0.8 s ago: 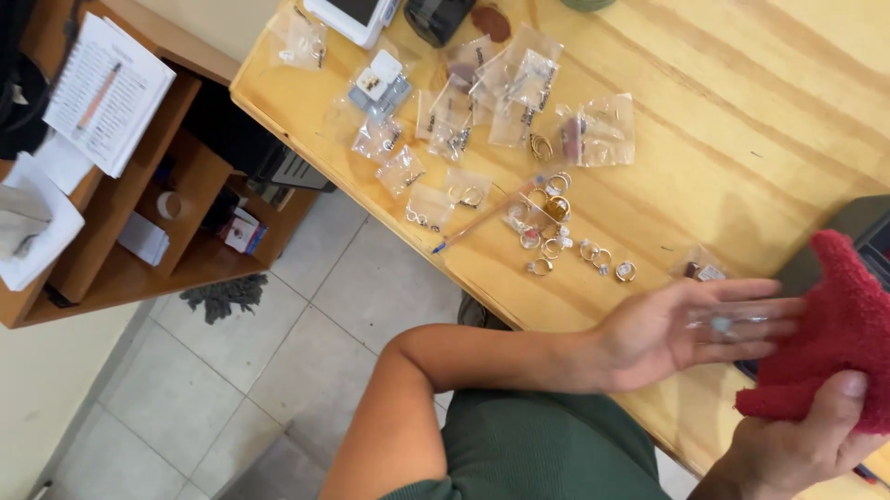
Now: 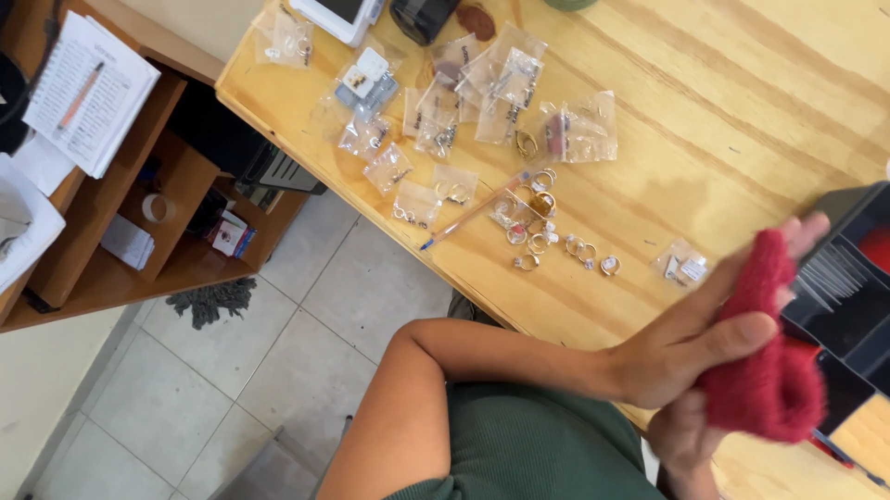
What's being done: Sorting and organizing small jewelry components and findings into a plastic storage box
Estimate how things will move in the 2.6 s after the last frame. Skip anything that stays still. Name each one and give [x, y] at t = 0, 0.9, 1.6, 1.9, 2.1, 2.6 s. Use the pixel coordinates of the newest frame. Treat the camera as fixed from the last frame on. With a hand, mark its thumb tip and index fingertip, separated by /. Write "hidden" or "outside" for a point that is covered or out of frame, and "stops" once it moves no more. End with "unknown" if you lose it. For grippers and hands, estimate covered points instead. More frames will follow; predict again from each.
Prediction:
red cloth: [762, 358] [782, 378] outside outside outside hidden
small clear bag with pale blue jewelry piece: hidden [711, 371] [868, 374] outside outside outside
left hand: [764, 326]/[803, 228] [726, 387]/[744, 348] [834, 346]/[849, 346] [867, 289]/outside [885, 296]/outside outside
right hand: [705, 385]/[754, 342] [780, 423]/[807, 364] outside outside outside unknown

